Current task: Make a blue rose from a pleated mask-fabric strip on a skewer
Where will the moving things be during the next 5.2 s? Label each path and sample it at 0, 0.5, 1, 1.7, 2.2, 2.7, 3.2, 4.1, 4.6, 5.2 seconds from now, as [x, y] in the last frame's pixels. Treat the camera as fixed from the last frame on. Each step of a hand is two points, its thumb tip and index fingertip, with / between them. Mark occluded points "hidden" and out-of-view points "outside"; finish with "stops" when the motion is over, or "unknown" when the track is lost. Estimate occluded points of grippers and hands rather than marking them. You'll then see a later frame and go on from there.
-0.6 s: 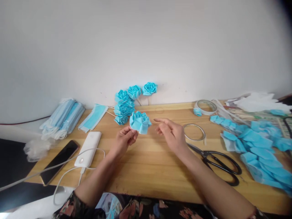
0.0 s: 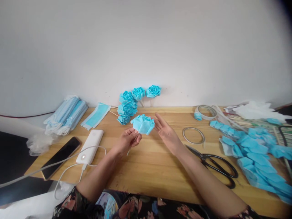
blue fabric rose on a skewer: [143, 125] [147, 135] [151, 141] [150, 137] [151, 140] [149, 140] [149, 140] [149, 140] stops
left hand: [140, 130]/[137, 140] [143, 137]/[139, 144] [145, 141]/[147, 143] [140, 134]/[143, 136] [142, 137]/[144, 138] [147, 136]/[146, 136] [146, 135]/[146, 138] [145, 134]/[145, 137] stops
right hand: [159, 131]/[154, 112] [152, 160]/[158, 114] [146, 159]/[160, 117] [156, 132]/[153, 131] [152, 135]/[152, 136] [152, 133]/[151, 135] [151, 134]/[151, 137] [152, 135]/[149, 133] [149, 140]/[151, 142] [150, 138]/[148, 139]

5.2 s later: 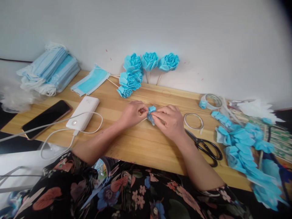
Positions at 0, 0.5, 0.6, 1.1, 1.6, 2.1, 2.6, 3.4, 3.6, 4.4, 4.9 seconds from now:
blue fabric rose on a skewer: [151, 115] [150, 113] [150, 113] [153, 115] [158, 117] [161, 118] [163, 119] [159, 115] [159, 115] [153, 112] [153, 113]
left hand: [147, 111]/[146, 114] [146, 113]/[145, 115] [146, 113]/[146, 115] [148, 113]/[147, 116] [151, 115]/[152, 112] [148, 117]/[157, 107] [149, 118]/[155, 111] [147, 115]/[155, 111] [145, 114]/[153, 111] [152, 113]/[146, 109] [147, 112]/[148, 102]
right hand: [154, 115]/[151, 116] [152, 116]/[150, 119] [152, 115]/[151, 119] [156, 113]/[152, 108] [161, 110]/[160, 112] [167, 107]/[161, 109] [170, 111]/[163, 109] [176, 112]/[169, 109] [168, 112]/[161, 110] [158, 111]/[154, 112] [158, 113]/[155, 112]

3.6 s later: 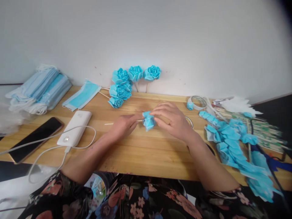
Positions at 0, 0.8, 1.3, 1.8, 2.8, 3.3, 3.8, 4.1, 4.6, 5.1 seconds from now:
blue fabric rose on a skewer: [149, 121] [142, 119] [143, 120] [142, 122] [140, 118] [149, 116] [164, 104] [162, 103] [164, 115] [162, 118]
left hand: [137, 122]/[144, 118] [142, 121]/[136, 117] [138, 120]/[138, 110] [138, 121]/[138, 112] [134, 113]/[132, 113] [143, 113]/[144, 115] [154, 119]/[153, 122] [156, 114]/[151, 121] [159, 120]/[153, 124] [158, 123]/[151, 125]
right hand: [155, 118]/[149, 117] [147, 118]/[143, 119] [147, 119]/[145, 119] [146, 123]/[140, 119] [156, 115]/[151, 107] [150, 131]/[155, 97] [169, 111]/[174, 89] [181, 125]/[193, 82] [152, 129]/[188, 90] [153, 125]/[179, 93]

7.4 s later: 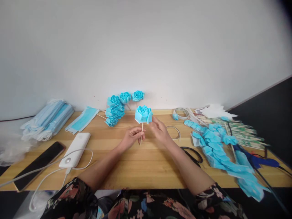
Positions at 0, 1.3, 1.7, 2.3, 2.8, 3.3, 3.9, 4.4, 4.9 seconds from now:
blue fabric rose on a skewer: [143, 116] [135, 124] [138, 129] [141, 126] [137, 127] [139, 127] [140, 130] [140, 133] [140, 133]
left hand: [145, 132]/[145, 132] [134, 133]/[127, 106] [136, 142]/[125, 107] [137, 147]/[125, 108] [143, 137]/[130, 111] [139, 146]/[126, 110] [145, 147]/[130, 114] stops
right hand: [148, 123]/[143, 118] [137, 133]/[142, 138] [139, 134]/[139, 136] [144, 129]/[143, 131] [141, 132]/[141, 133] [143, 130]/[142, 131] [142, 132]/[140, 130] stops

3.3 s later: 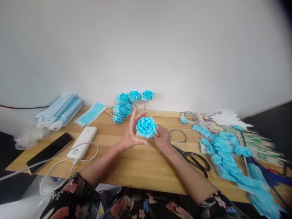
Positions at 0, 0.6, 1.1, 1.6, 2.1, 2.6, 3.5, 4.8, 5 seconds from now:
blue fabric rose on a skewer: [147, 127] [148, 130] [147, 133] [147, 133] [154, 113] [143, 120] [143, 119] [145, 116] [141, 118]
left hand: [147, 146]/[135, 108] [152, 147]/[140, 113] [151, 149]/[138, 113] [151, 146]/[139, 114] [136, 123]/[139, 111] [136, 123]/[145, 120] [140, 123]/[141, 118] [133, 119]/[141, 112] [135, 122]/[141, 114]
right hand: [150, 130]/[149, 131] [148, 132]/[146, 130] [147, 133]/[145, 130] [147, 133]/[145, 131] [150, 129]/[144, 129] [143, 135]/[139, 137] [146, 134]/[140, 135] [147, 131]/[142, 130] [145, 133]/[140, 132]

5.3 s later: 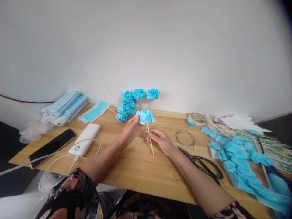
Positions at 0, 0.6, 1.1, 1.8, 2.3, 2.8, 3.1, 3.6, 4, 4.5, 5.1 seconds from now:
blue fabric rose on a skewer: [146, 117] [153, 114] [145, 118] [143, 115] [144, 117] [145, 125] [150, 133] [155, 126] [125, 100] [112, 99] [116, 100]
left hand: [139, 116]/[146, 118] [139, 118]/[144, 107] [140, 124]/[146, 117] [140, 119]/[148, 117] [144, 131]/[133, 99] [151, 136]/[136, 103] [156, 143]/[145, 108] [154, 136]/[152, 134] [122, 107]/[120, 110] [107, 104]/[108, 105] [110, 105]/[110, 107]
right hand: [149, 134]/[144, 133] [151, 131]/[150, 130] [149, 133]/[149, 132] [151, 130]/[145, 133] [152, 129]/[148, 130] [150, 132]/[145, 133] [150, 135]/[146, 131] [152, 132]/[147, 134] [153, 129]/[147, 126] [151, 130]/[146, 129] [149, 132]/[145, 131]

